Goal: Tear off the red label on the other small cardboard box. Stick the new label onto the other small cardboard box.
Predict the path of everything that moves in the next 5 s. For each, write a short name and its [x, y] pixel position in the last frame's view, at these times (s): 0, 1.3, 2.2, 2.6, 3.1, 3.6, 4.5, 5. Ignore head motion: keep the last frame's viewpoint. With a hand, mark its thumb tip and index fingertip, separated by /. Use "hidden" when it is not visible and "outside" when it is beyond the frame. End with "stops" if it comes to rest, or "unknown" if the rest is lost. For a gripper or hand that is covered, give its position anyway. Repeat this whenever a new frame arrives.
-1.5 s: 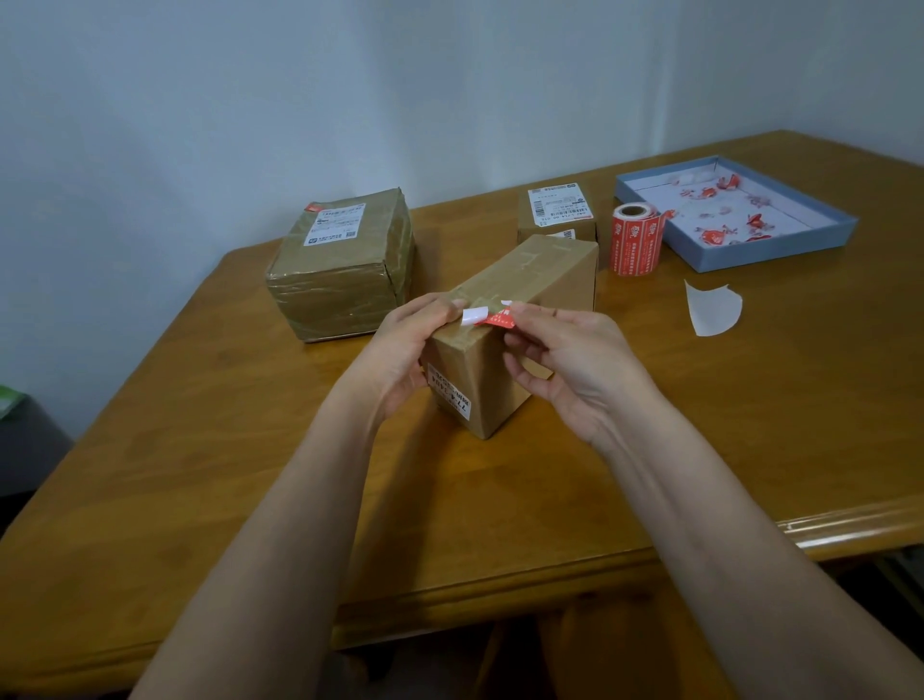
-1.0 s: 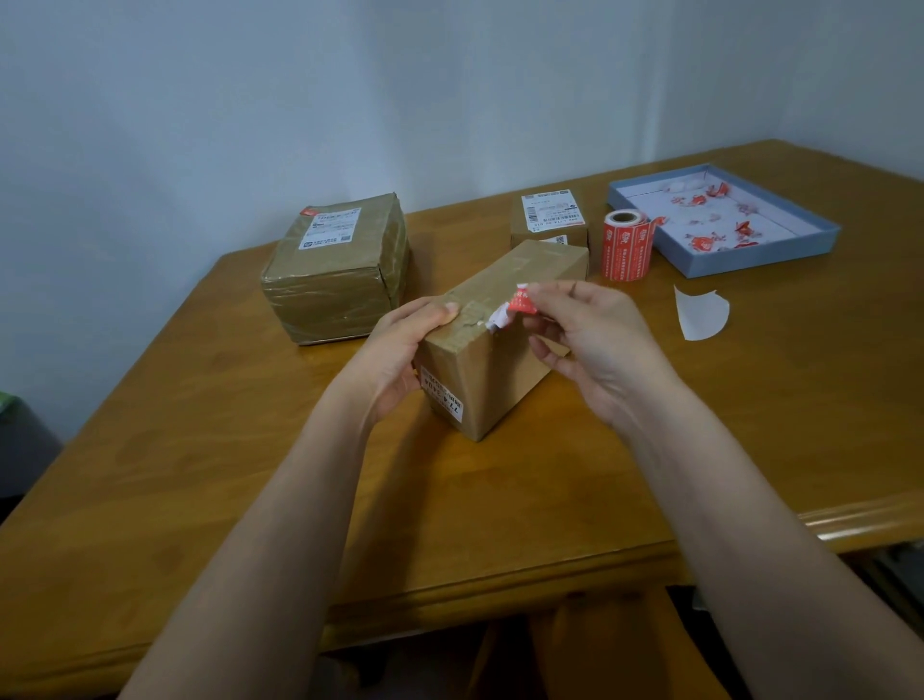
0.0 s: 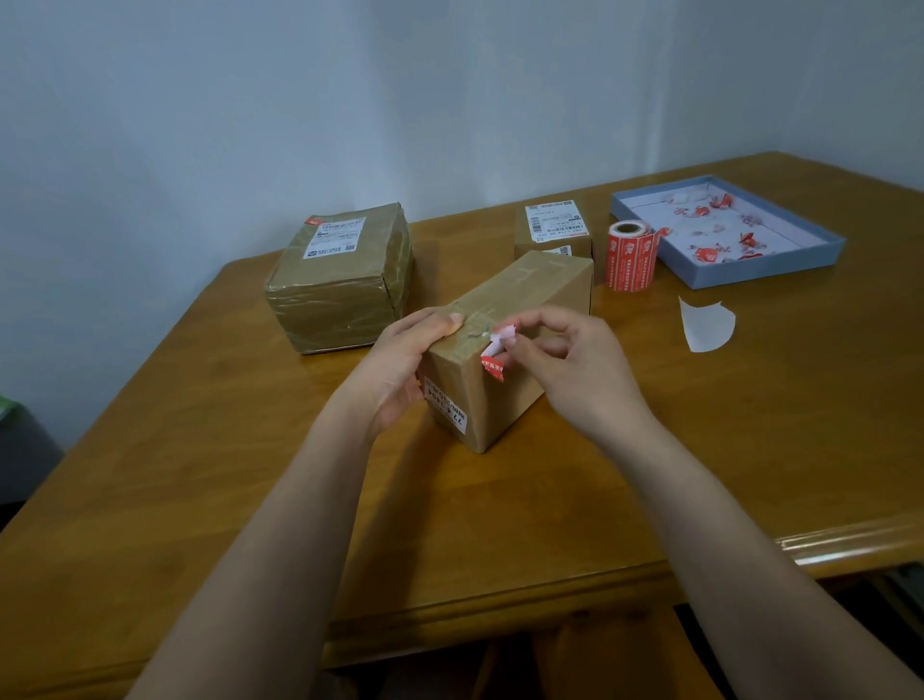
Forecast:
long cardboard box: [502, 343] [493, 324] stops
torn red label: [497, 354] [631, 316] [646, 332] [650, 326] [652, 334] [677, 328] [759, 223] [741, 242]
left hand: [462, 318]/[473, 316] [632, 315]/[635, 292] [635, 325]/[648, 317] [648, 333]/[646, 323] [650, 328]/[646, 316] [676, 320]/[672, 316] [647, 274]/[641, 256] [645, 297]/[646, 280]
right hand: [500, 331]/[491, 322] [623, 319]/[631, 295] [653, 346]/[658, 323] [659, 322]/[659, 309] [663, 332]/[652, 310] [664, 337]/[675, 298] [768, 220]/[791, 198] [733, 234]/[747, 214]

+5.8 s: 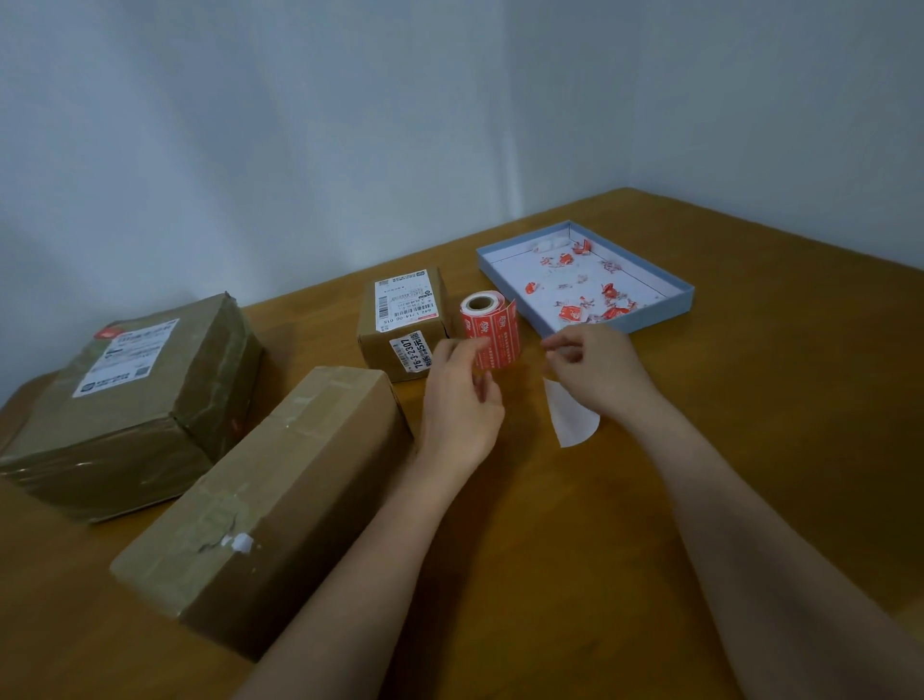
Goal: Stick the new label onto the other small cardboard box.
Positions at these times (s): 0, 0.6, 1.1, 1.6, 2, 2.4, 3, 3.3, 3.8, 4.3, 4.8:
roll of red labels: [491, 329] [503, 331] [493, 391] [491, 395] [496, 401] [511, 395] [487, 391] [484, 394] [473, 391] stops
left hand: [492, 372]/[485, 331] [497, 327]/[491, 297] [486, 373]/[494, 351] [483, 387]/[485, 367] [468, 368]/[473, 355] [470, 369]/[450, 353] [480, 388]/[496, 384] [482, 388]/[491, 394] [477, 383]/[463, 389] [483, 385]/[463, 386] [485, 386]/[463, 385]
right hand: [553, 347]/[543, 333] [558, 333]/[548, 307] [504, 371]/[487, 344] [508, 387]/[508, 360] [504, 386]/[498, 353] [512, 390]/[509, 371] [489, 382]/[502, 362] [506, 381]/[505, 371] [501, 401]/[495, 391] stops

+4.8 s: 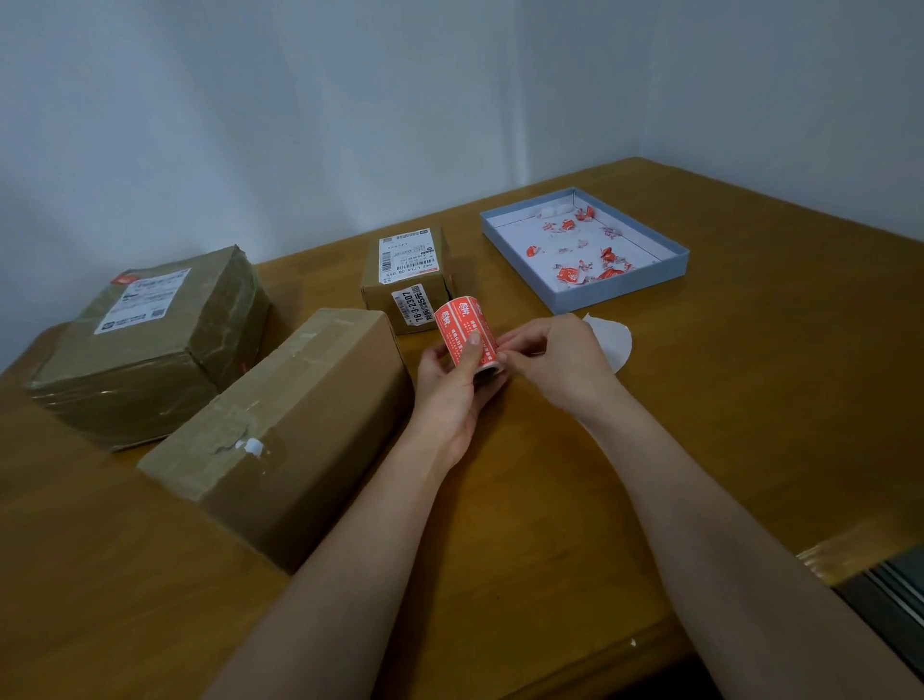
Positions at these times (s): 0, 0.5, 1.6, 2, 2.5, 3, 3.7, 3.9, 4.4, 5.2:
roll of red labels: [469, 338] [470, 339] [471, 338] [469, 335] [464, 326] [504, 339] [488, 342] stops
new red label strip: hidden [482, 327] [487, 329] [501, 322] [542, 283] [534, 247] [410, 257] [384, 263] [294, 278] [263, 331]
left hand: [479, 334]/[460, 336] [481, 335]/[460, 336] [483, 332]/[462, 338] [481, 333]/[457, 335] [480, 325]/[443, 314] [503, 313]/[462, 288] [357, 257]/[360, 267] [331, 272]/[332, 272] [233, 285]/[239, 278] [182, 327]/[195, 327]
right hand: [497, 351]/[491, 343] [497, 350]/[491, 343] [499, 347]/[506, 348] [522, 326]/[531, 333] [576, 288]/[578, 289] [560, 278]/[562, 271] [461, 293]/[461, 278] [442, 296]/[441, 282] [375, 277]/[369, 280] [318, 308]/[322, 324]

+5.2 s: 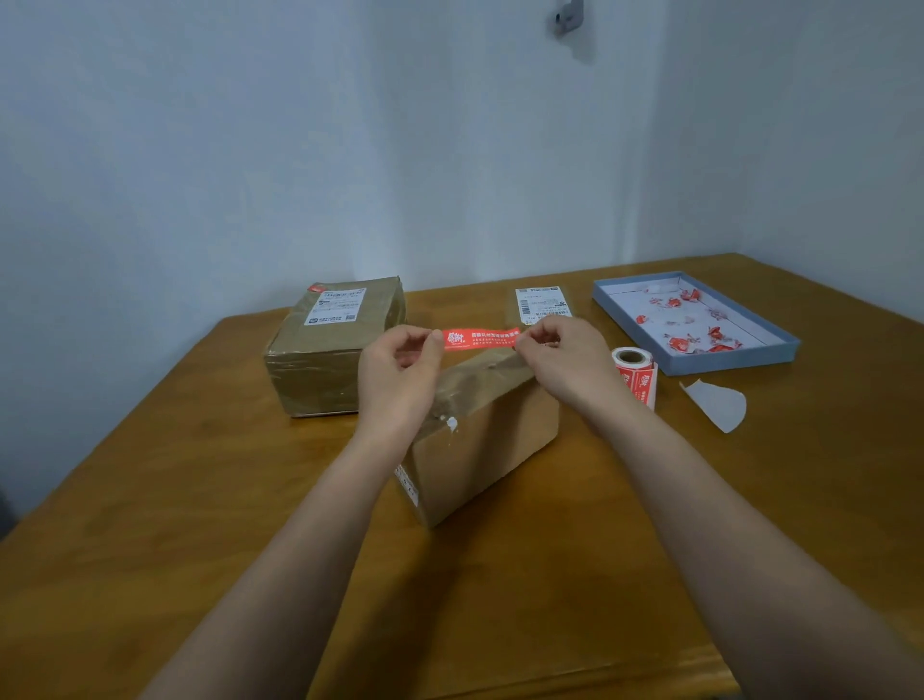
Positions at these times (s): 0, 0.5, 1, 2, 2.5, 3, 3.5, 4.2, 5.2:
new red label strip: [481, 339] [476, 349] [464, 367] [468, 380] [469, 382] [472, 384] [471, 385] [476, 406] [480, 409]
left hand: [437, 326]/[443, 328] [444, 349]/[441, 360] [431, 360]/[431, 373] [440, 373]/[435, 382] [440, 376]/[437, 386] [447, 380]/[439, 384] [444, 381]/[398, 360] [449, 382]/[441, 373] [444, 394]/[439, 370]
right hand: [518, 330]/[515, 342] [495, 329]/[502, 348] [489, 346]/[504, 365] [495, 359]/[506, 377] [496, 365]/[502, 380] [491, 366]/[515, 353] [501, 366]/[520, 336] [491, 380]/[533, 339] [507, 385]/[534, 357]

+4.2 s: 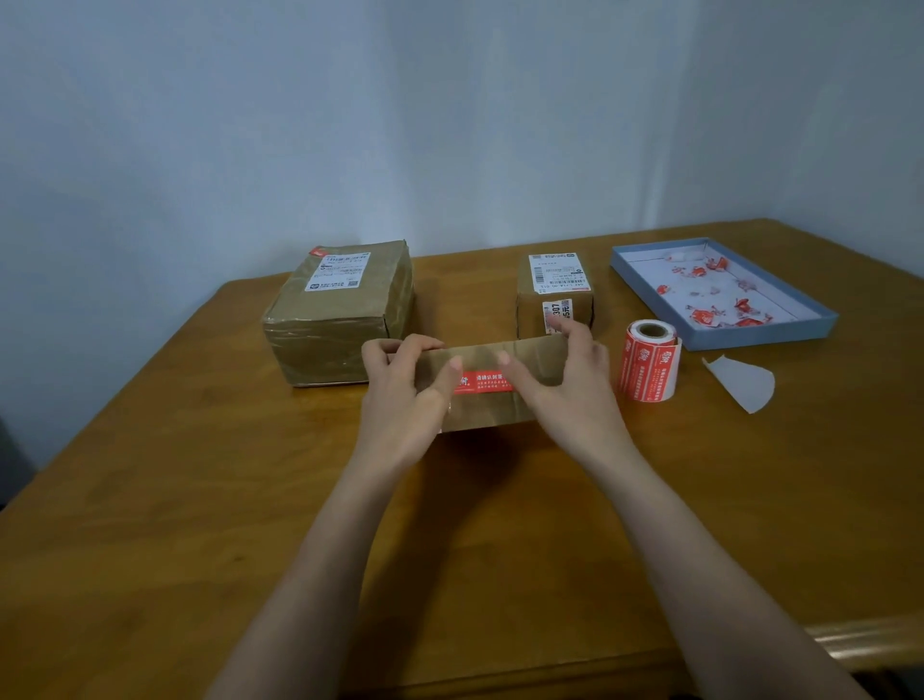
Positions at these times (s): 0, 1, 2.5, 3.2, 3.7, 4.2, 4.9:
long cardboard box: [488, 390] [492, 392] [495, 394] [497, 391] [497, 387] [489, 385] [479, 372]
new red label strip: [484, 381] [488, 385] [499, 380] [497, 376] [497, 374] [489, 372] [480, 349]
left hand: [455, 355]/[447, 345] [450, 368]/[445, 342] [482, 389]/[459, 345] [450, 380]/[456, 342] [454, 353]/[451, 336] [472, 383]/[448, 339] [434, 334]/[427, 320]
right hand: [500, 354]/[548, 310] [517, 360]/[548, 330] [498, 384]/[553, 322] [536, 372]/[545, 318] [531, 344]/[546, 310] [506, 377]/[549, 303] [524, 340]/[531, 298]

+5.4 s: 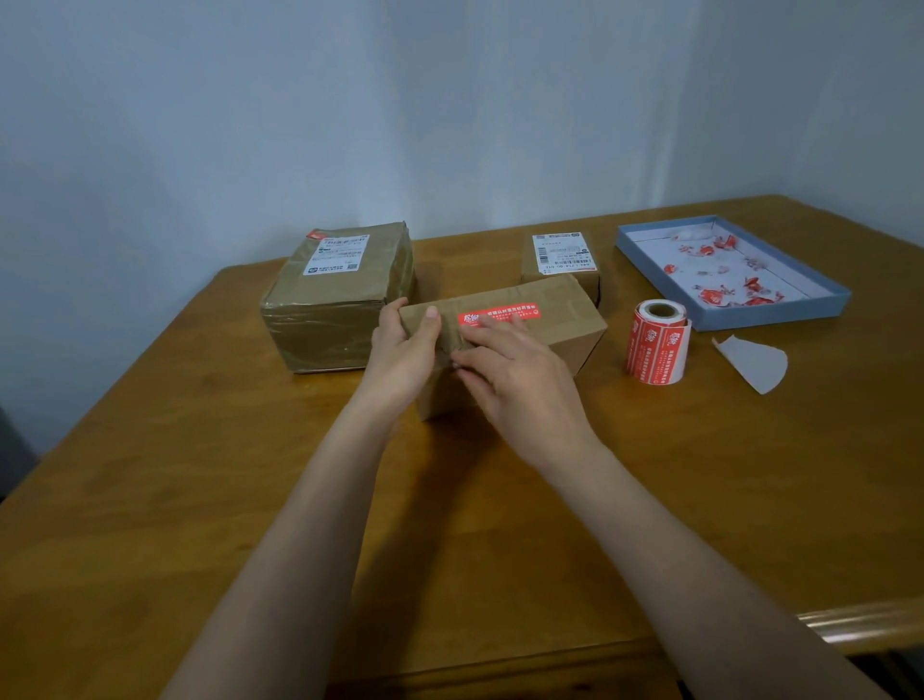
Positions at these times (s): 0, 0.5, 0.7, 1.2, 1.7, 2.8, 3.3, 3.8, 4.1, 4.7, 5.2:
long cardboard box: [498, 341] [494, 339] [493, 339] [489, 340] [490, 340] [485, 340] [498, 351] [499, 345] [499, 341] [483, 287] [481, 335]
new red label strip: [498, 315] [492, 308] [492, 308] [491, 307] [491, 308] [487, 303] [492, 304] [501, 298] [476, 290] [504, 271] [431, 334]
left hand: [429, 303]/[403, 290] [431, 303]/[407, 296] [431, 302]/[408, 296] [432, 301]/[409, 300] [432, 302]/[406, 297] [432, 293]/[406, 307] [454, 325]/[416, 290] [465, 344]/[466, 293] [438, 321]/[446, 286] [439, 321]/[423, 306] [436, 338]/[403, 351]
right hand: [464, 374]/[458, 355] [464, 363]/[462, 353] [464, 364]/[461, 356] [474, 344]/[473, 337] [458, 356]/[457, 349] [475, 352]/[477, 355] [554, 311]/[573, 295] [535, 315]/[527, 284] [583, 302]/[599, 284] [521, 327]/[519, 292] [527, 327]/[518, 322]

